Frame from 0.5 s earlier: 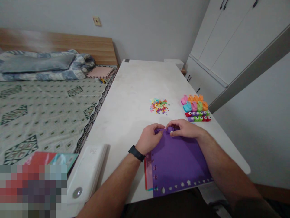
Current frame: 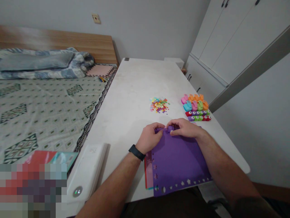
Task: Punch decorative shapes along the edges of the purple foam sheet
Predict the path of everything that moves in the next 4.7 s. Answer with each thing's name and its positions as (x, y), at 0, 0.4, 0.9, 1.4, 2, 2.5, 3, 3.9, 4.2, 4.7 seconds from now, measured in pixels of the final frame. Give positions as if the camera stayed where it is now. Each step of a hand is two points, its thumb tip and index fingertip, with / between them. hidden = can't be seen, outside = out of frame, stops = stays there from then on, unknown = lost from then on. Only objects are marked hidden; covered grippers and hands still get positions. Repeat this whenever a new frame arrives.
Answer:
small purple craft punch: (170, 129) (170, 129) (170, 129) (171, 129) (171, 127) (171, 119) (172, 116) (174, 114) (172, 113) (171, 115)
right hand: (171, 135)/(167, 130) (170, 135)/(167, 130) (170, 135)/(166, 130) (171, 135)/(167, 130) (171, 132)/(167, 127) (172, 118)/(168, 118) (173, 114)/(169, 117) (174, 111)/(172, 113) stops

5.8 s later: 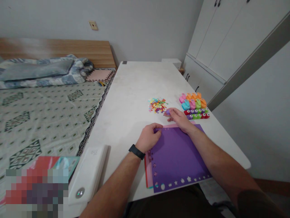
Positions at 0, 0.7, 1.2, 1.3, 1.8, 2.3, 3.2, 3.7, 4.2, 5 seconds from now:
small purple craft punch: (168, 113) (171, 110) (171, 110) (172, 110) stops
right hand: (170, 110)/(166, 112) (173, 108)/(170, 109) (173, 108)/(170, 109) (174, 107)/(171, 109) (174, 107)/(171, 106) (173, 109)/(174, 105) stops

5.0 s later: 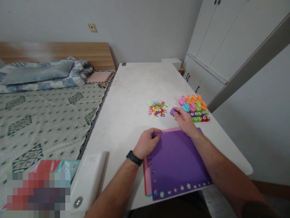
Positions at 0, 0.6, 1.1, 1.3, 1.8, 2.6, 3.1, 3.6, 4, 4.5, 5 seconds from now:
small purple craft punch: (173, 113) (173, 112) (173, 112) (172, 113) (173, 113) (173, 113) (195, 104) (212, 116) stops
right hand: (174, 113)/(172, 108) (174, 113)/(172, 108) (174, 113)/(172, 108) (174, 113)/(172, 109) (173, 114)/(172, 109) (174, 114)/(173, 109) (196, 104)/(195, 99) (213, 116)/(212, 113) (212, 117)/(210, 114) (211, 119)/(210, 114) (210, 120)/(210, 114)

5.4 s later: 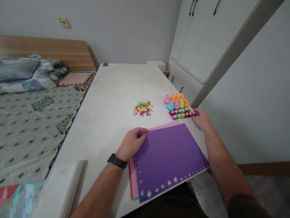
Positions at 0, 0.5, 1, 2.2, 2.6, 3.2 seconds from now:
right hand: (192, 116)/(192, 110) (191, 116)/(192, 110) (193, 117)/(193, 110) (197, 117)/(198, 107) stops

